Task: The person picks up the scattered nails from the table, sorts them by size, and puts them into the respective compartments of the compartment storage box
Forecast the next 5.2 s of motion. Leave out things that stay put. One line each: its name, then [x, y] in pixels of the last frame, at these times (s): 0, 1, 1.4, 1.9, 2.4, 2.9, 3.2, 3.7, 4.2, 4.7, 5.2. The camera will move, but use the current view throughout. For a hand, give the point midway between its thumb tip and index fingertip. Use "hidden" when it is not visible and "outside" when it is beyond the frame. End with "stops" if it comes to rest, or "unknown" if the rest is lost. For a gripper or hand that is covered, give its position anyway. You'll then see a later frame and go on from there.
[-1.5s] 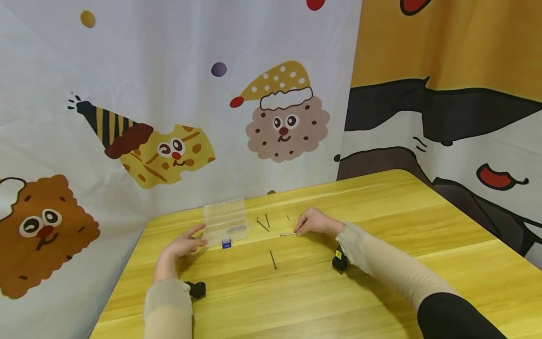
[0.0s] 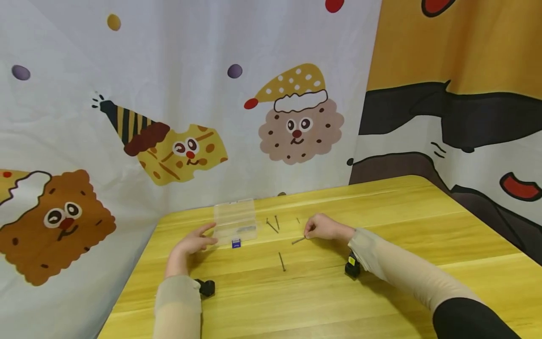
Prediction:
long metal nail: [299, 240] [299, 239] [301, 234] [298, 233] [299, 217] [298, 203] [291, 204] [275, 204] [259, 208] [247, 215] [243, 220]
right hand: [307, 237] [310, 239] [310, 234] [307, 232] [305, 215] [303, 199] [297, 200] [281, 204] [265, 207] [253, 212] [248, 218]

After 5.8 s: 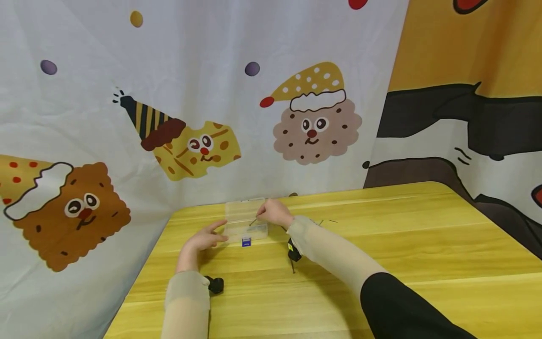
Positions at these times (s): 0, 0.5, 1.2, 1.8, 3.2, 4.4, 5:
long metal nail: [288, 224] [288, 224] [288, 224] [288, 224] [290, 227] [292, 216] [287, 206]
right hand: [257, 219] [263, 213] [283, 213] [289, 216] [294, 222] [302, 215] [296, 205]

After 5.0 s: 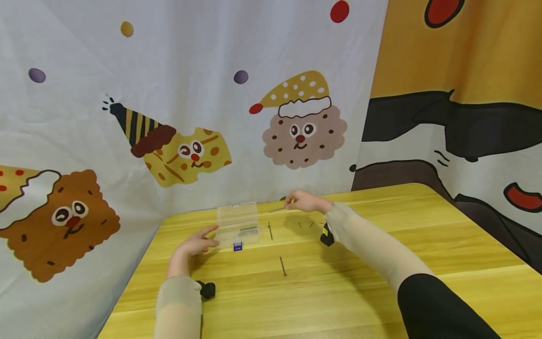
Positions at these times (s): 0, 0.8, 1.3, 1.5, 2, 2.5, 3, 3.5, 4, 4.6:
long metal nail: [277, 209] [263, 208] [253, 212] [250, 216] [246, 224] [247, 228] hidden hidden hidden hidden
right hand: [286, 208] [270, 207] [260, 212] [257, 215] [253, 222] [251, 224] [263, 225] [277, 243] [282, 261] [286, 262]

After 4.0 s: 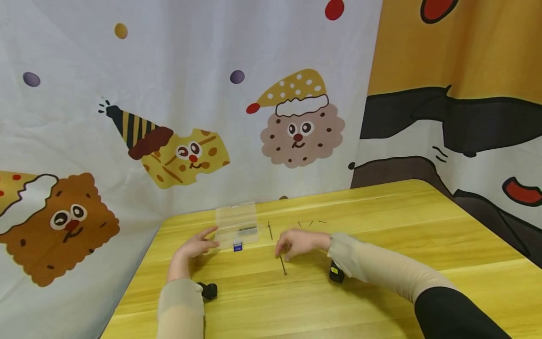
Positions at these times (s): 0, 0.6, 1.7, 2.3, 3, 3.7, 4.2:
long metal nail: [283, 266] [278, 265] [279, 261] [277, 254] [273, 237] [263, 214] [254, 212]
right hand: [282, 261] [286, 262] [289, 259] [286, 252] [279, 234] [269, 212] [260, 211]

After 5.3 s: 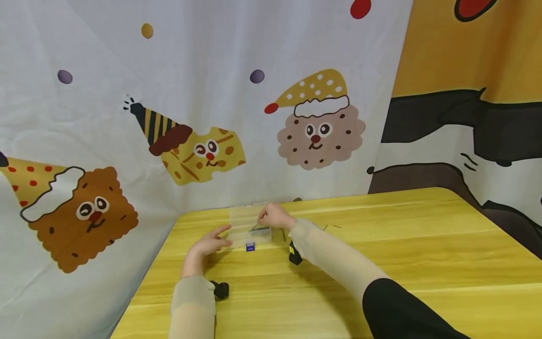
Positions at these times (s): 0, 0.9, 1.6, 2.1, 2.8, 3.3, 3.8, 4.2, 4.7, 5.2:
long metal nail: [284, 234] [284, 234] [284, 234] [284, 234] [287, 234] [287, 234] [283, 236] [283, 236] [286, 228] [285, 214]
right hand: [258, 224] [261, 225] [284, 221] [283, 228] [283, 229] [283, 230] [284, 231] [286, 230] [291, 222] [289, 210]

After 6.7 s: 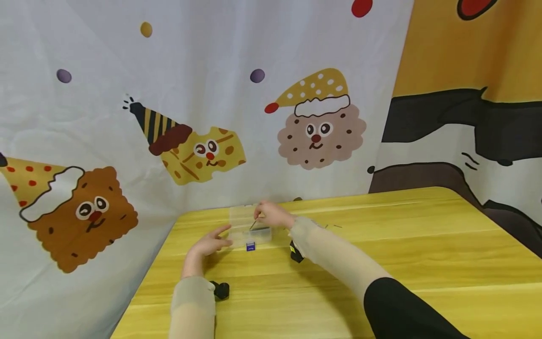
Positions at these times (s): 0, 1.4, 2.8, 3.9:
right hand: [256, 221] [283, 212] [339, 220] [342, 228]

